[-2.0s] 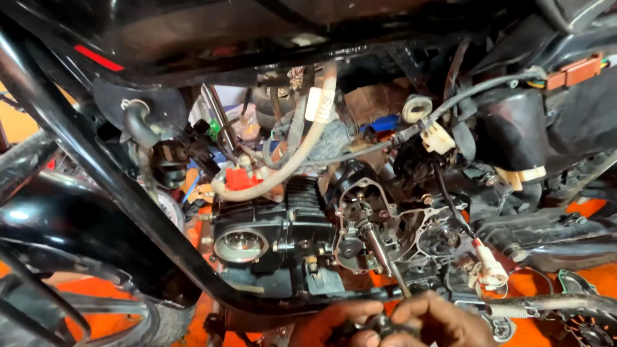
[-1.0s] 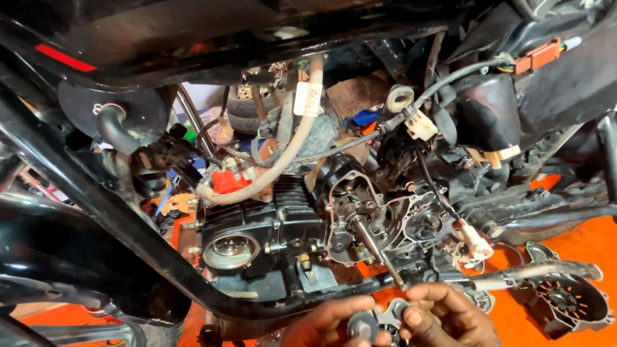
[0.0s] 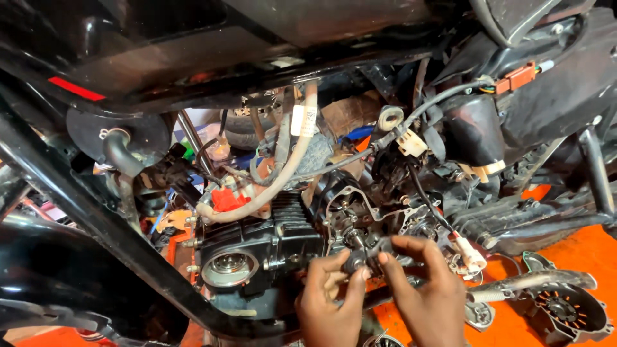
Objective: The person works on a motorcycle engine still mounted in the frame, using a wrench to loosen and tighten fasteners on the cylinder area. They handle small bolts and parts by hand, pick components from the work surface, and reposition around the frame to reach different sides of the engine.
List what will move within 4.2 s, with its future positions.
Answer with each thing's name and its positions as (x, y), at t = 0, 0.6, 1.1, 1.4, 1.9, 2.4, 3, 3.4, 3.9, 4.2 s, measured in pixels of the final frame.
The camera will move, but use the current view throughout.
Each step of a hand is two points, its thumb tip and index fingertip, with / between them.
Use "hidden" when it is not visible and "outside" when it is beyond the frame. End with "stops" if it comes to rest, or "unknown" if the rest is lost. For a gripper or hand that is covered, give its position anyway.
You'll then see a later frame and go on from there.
chain tensioner arm with roller: (368, 258) (367, 238) (365, 230) (362, 234) (356, 232) (352, 229) hidden hidden hidden hidden
left hand: (364, 271)/(349, 254) (365, 246)/(352, 238) (349, 246)/(344, 224) (350, 248)/(347, 225) (346, 242)/(338, 222) (346, 241)/(337, 223) (342, 243)/(335, 226) (341, 242)/(337, 227) stops
right hand: (384, 256)/(398, 240) (382, 237)/(390, 228) (378, 237)/(388, 226) (378, 236)/(387, 226) (374, 229)/(384, 244) (367, 229)/(380, 238) stops

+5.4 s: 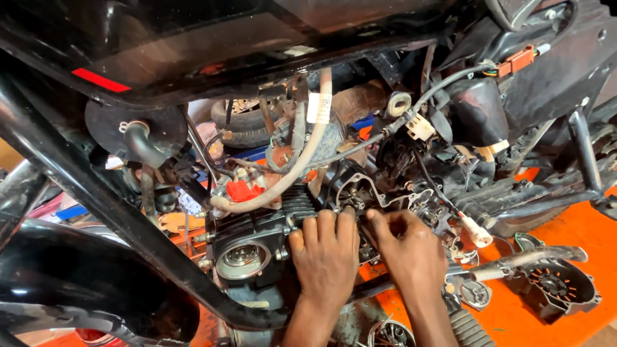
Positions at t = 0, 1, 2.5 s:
left hand: (353, 224)/(345, 217) (352, 229)/(347, 218) (349, 237)/(350, 213)

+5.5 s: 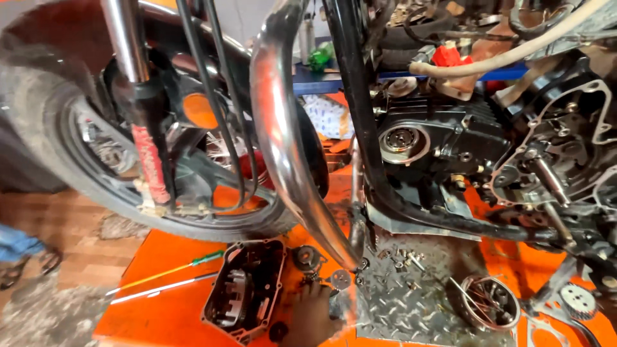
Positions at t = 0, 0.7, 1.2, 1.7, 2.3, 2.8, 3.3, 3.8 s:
clear plastic packet: (339, 305) (368, 303) (378, 311) (387, 319) (409, 322) (383, 309) (388, 301) (362, 292)
left hand: (340, 319)/(332, 289) (352, 317)/(366, 300) unknown

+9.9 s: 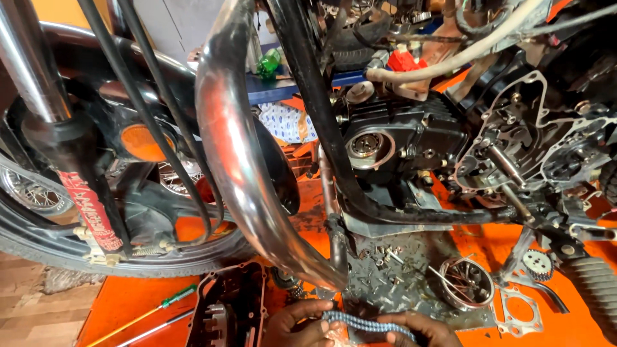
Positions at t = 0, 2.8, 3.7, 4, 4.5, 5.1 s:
metal timing chain: (366, 324) (440, 188) (366, 144) (347, 133) (359, 124) (344, 157)
left hand: (324, 325)/(328, 308) (268, 291)/(266, 265) (295, 137)/(293, 125) (303, 128)/(316, 122) (306, 116)/(329, 101) (280, 165)/(287, 153)
right hand: (388, 338)/(380, 318) (452, 190)/(456, 167) (344, 168)/(349, 136) (354, 197)/(352, 172) (358, 176)/(371, 160) (360, 182)/(361, 151)

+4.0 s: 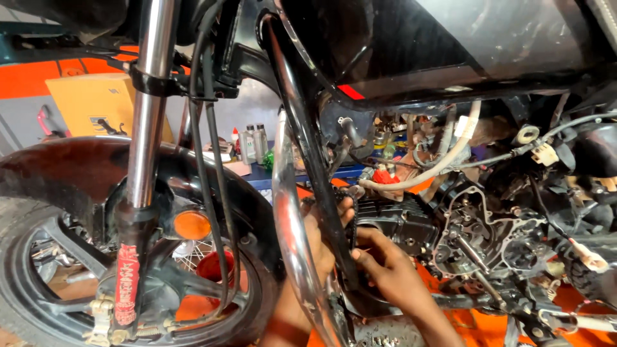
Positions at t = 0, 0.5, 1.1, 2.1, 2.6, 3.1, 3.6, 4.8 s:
metal timing chain: (349, 206) (358, 200) (348, 224) (352, 240) (362, 239) (359, 228) (355, 226) (401, 228)
left hand: (316, 201)/(325, 197) (320, 193)/(336, 183) (299, 228)/(304, 219) (300, 235)/(306, 225) (318, 230)/(319, 225) (321, 222)/(320, 217) (339, 231)/(338, 209) (393, 247)/(385, 221)
right hand: (355, 255)/(353, 235) (358, 237)/(367, 226) (359, 242)/(360, 220) (354, 250)/(359, 234) (357, 248)/(367, 229) (360, 248)/(379, 217) (357, 238)/(362, 213) (403, 241)/(402, 221)

